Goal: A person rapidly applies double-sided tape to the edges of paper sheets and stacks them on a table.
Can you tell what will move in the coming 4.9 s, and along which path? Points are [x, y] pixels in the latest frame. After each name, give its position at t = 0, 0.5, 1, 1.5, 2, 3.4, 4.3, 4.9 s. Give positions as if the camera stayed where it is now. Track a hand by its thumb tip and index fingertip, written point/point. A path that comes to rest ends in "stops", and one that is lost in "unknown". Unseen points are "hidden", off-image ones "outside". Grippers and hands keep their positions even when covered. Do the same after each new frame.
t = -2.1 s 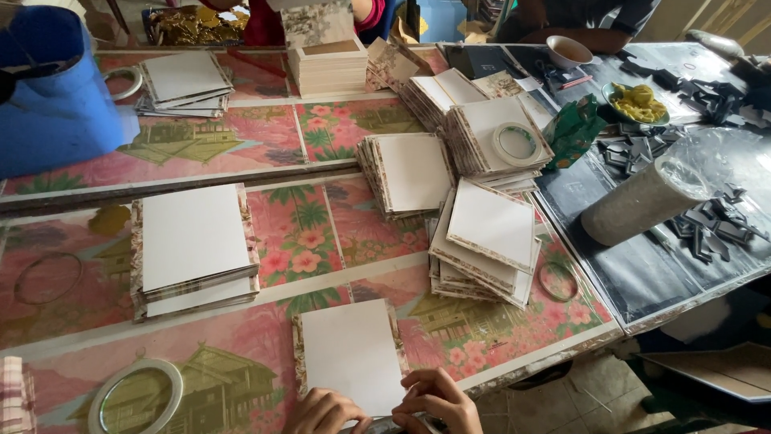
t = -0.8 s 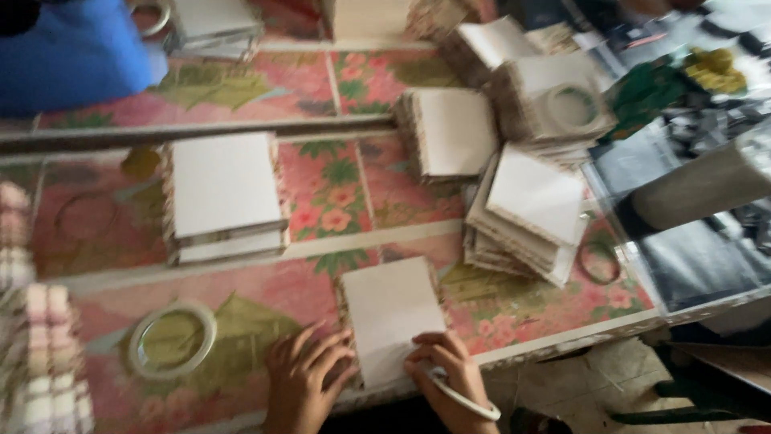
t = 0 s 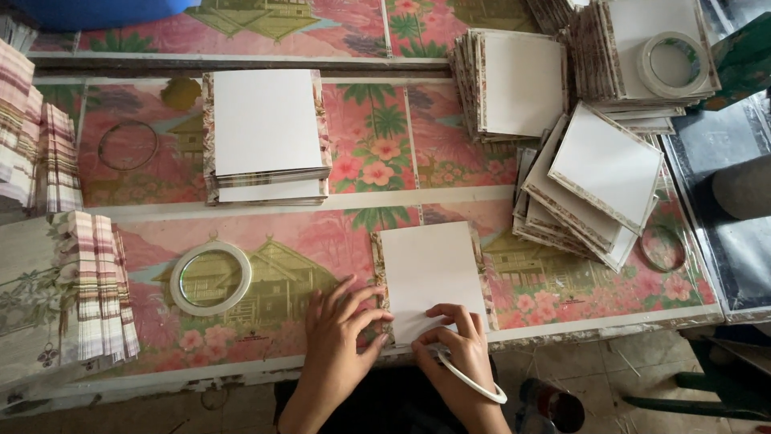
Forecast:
white paper sheet with floral edges: [430, 282] [430, 282] [431, 282] [430, 284] [429, 283] [448, 276] stops
thin white double-sided tape roll: [470, 375] [468, 376] [470, 376] [551, 356] [547, 353] [482, 399] [486, 374] [567, 341]
left hand: [386, 336]/[389, 322] [386, 338]/[389, 322] [391, 345]/[390, 322] [391, 346]/[388, 324] [391, 345]/[389, 323] [409, 338]/[406, 314] [415, 346]/[402, 325] [412, 346]/[398, 326]
right hand: [416, 346]/[420, 348] [414, 346]/[419, 349] [416, 347]/[420, 347] [495, 332]/[502, 330] [495, 327]/[500, 325] [428, 363]/[428, 343] [434, 341]/[437, 334] [513, 315]/[518, 312]

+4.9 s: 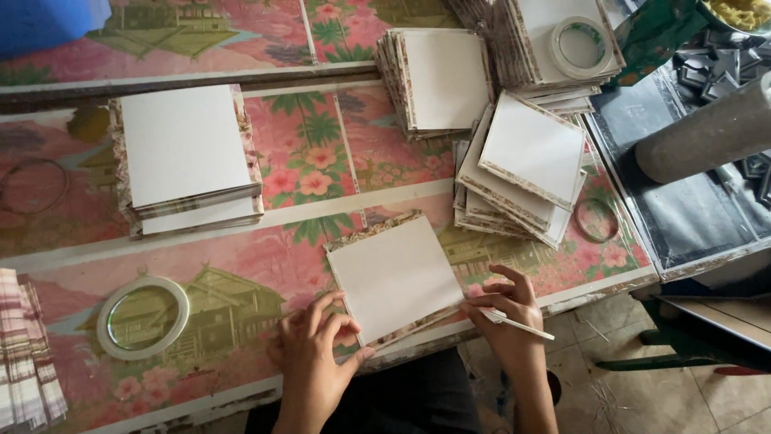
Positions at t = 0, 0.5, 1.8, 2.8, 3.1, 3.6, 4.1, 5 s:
thin white double-sided tape roll: [517, 324] [494, 332] [436, 396] [444, 356] [518, 312] [500, 317] [417, 376] [434, 366]
left hand: [370, 354]/[353, 337] [365, 348]/[351, 328] [363, 348]/[353, 325] [363, 353]/[354, 330] [362, 355]/[355, 330] [358, 351]/[349, 328] [368, 336]/[360, 323] [370, 356]/[351, 328]
right hand: [465, 307]/[469, 304] [459, 312]/[460, 305] [384, 368]/[381, 362] [391, 342]/[392, 331] [464, 301]/[468, 298] [459, 303]/[465, 305] [377, 355]/[380, 354] [384, 343]/[390, 342]

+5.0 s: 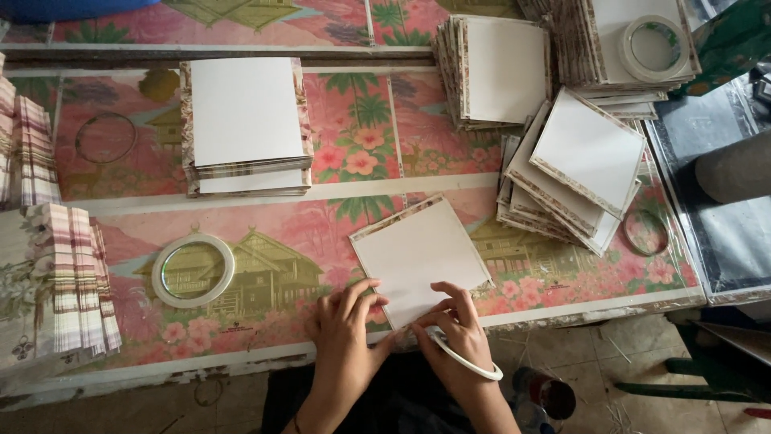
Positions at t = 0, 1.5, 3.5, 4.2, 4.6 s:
white paper sheet with floral edges: [420, 259] [414, 256] [411, 300] [608, 152] [587, 169]
white paper sheet with floral edges: [246, 111] [246, 111] [246, 111] [244, 109] [286, 163]
thin white double-sided tape roll: [464, 353] [517, 318] hidden hidden [599, 344]
left hand: [400, 335]/[385, 306] [375, 316]/[357, 292] [442, 351]/[439, 318] [285, 206]/[280, 139] [310, 213]/[320, 198]
right hand: [415, 324]/[421, 325] [474, 306]/[477, 308] unknown

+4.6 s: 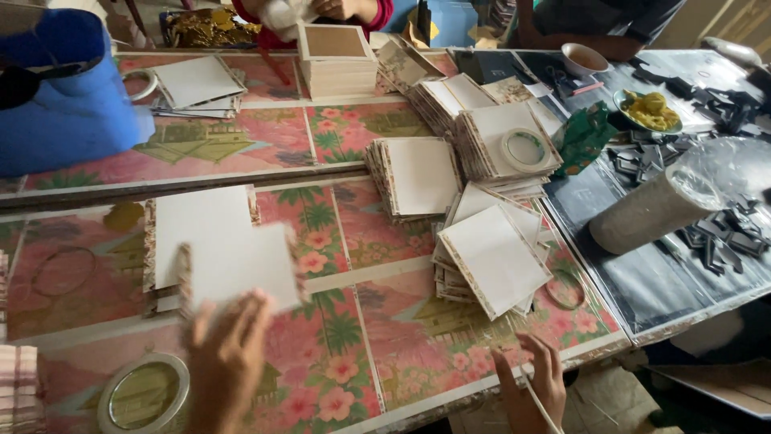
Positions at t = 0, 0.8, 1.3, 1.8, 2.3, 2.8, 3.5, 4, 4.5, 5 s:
white paper sheet with floral edges: [241, 275] [369, 365] [357, 361] [350, 356] [351, 357] [350, 353] [357, 353] [360, 347] [355, 337] [354, 340]
thin white double-sided tape roll: [540, 401] [517, 383] outside outside outside outside [472, 420] outside outside outside
left hand: [264, 317]/[272, 302] [390, 422]/[386, 406] [325, 404]/[327, 391] [327, 414]/[318, 396] [314, 415]/[314, 404] [321, 426]/[314, 405] [320, 428]/[314, 408] [305, 394]/[297, 375] [344, 407]/[343, 392] [350, 424]/[339, 391]
right hand: [493, 356]/[517, 336] [475, 339]/[483, 328] [402, 408]/[400, 407] [345, 424]/[348, 424] [329, 426]/[332, 426] [342, 422]/[338, 414] [429, 397]/[431, 397] [415, 414]/[414, 414] [349, 426]/[353, 415] [370, 416]/[370, 416]

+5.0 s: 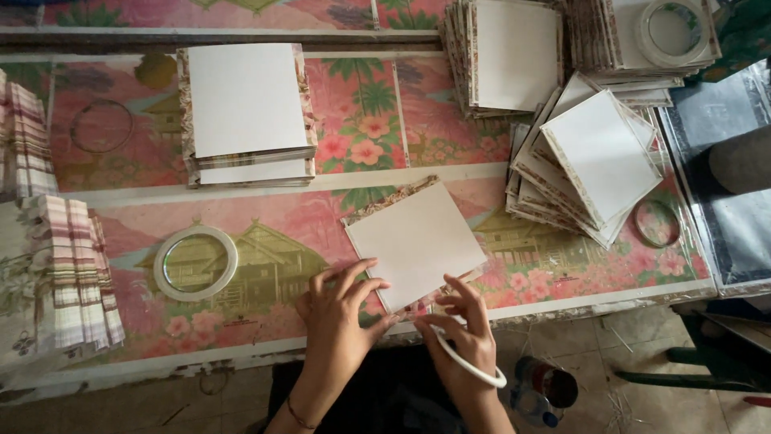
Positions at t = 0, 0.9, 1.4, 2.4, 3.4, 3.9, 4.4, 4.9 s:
thin white double-sided tape roll: [467, 356] [532, 299] [538, 290] [444, 373] [459, 340] [480, 322] [541, 288] [471, 342]
left hand: [396, 322]/[387, 290] [400, 324]/[386, 290] [404, 321]/[385, 291] [385, 313]/[380, 294] [381, 326]/[380, 293] [386, 329]/[379, 294] [386, 330]/[379, 296] [339, 272]/[324, 244]
right hand: [420, 320]/[420, 320] [467, 290]/[495, 252] [487, 265]/[493, 267] [389, 343]/[394, 310] [406, 317]/[415, 318] [424, 311]/[433, 297] [489, 276]/[494, 277] [434, 327]/[435, 324]

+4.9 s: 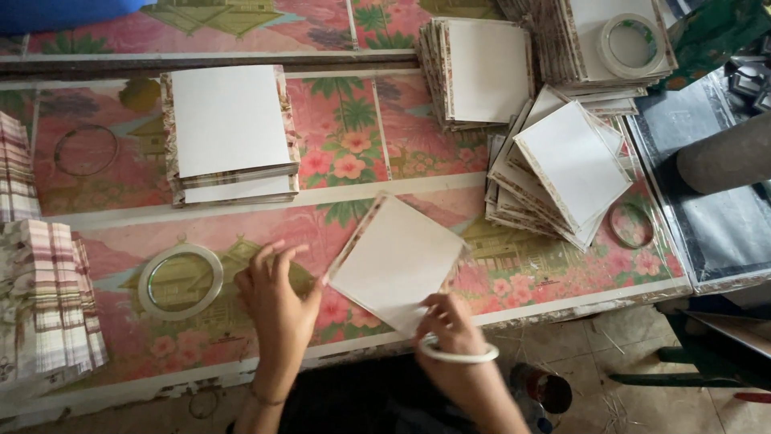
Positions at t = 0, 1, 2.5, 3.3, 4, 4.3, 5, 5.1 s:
white paper sheet with floral edges: [394, 265] [403, 262] [401, 265] [386, 254] [393, 276] [418, 308] [535, 169] [535, 169]
white paper sheet with floral edges: [229, 121] [229, 121] [229, 121] [229, 121] [229, 121] [229, 121] [232, 133] [235, 147]
thin white double-sided tape roll: [458, 348] [441, 359] [518, 312] [499, 344] [526, 381] [527, 373] [633, 313] [629, 334]
left hand: [326, 284]/[311, 258] [372, 336]/[368, 302] [381, 336]/[365, 305] [431, 311]/[416, 267] [453, 361]/[432, 281] [442, 392]/[433, 314] [246, 201]/[245, 172] [251, 207]/[255, 187]
right hand: [421, 336]/[421, 332] [392, 334]/[392, 330] [481, 295]/[482, 290] [456, 312]/[454, 307] [479, 346]/[491, 330] [478, 342]/[501, 321] [592, 257]/[635, 244] [589, 273]/[625, 261]

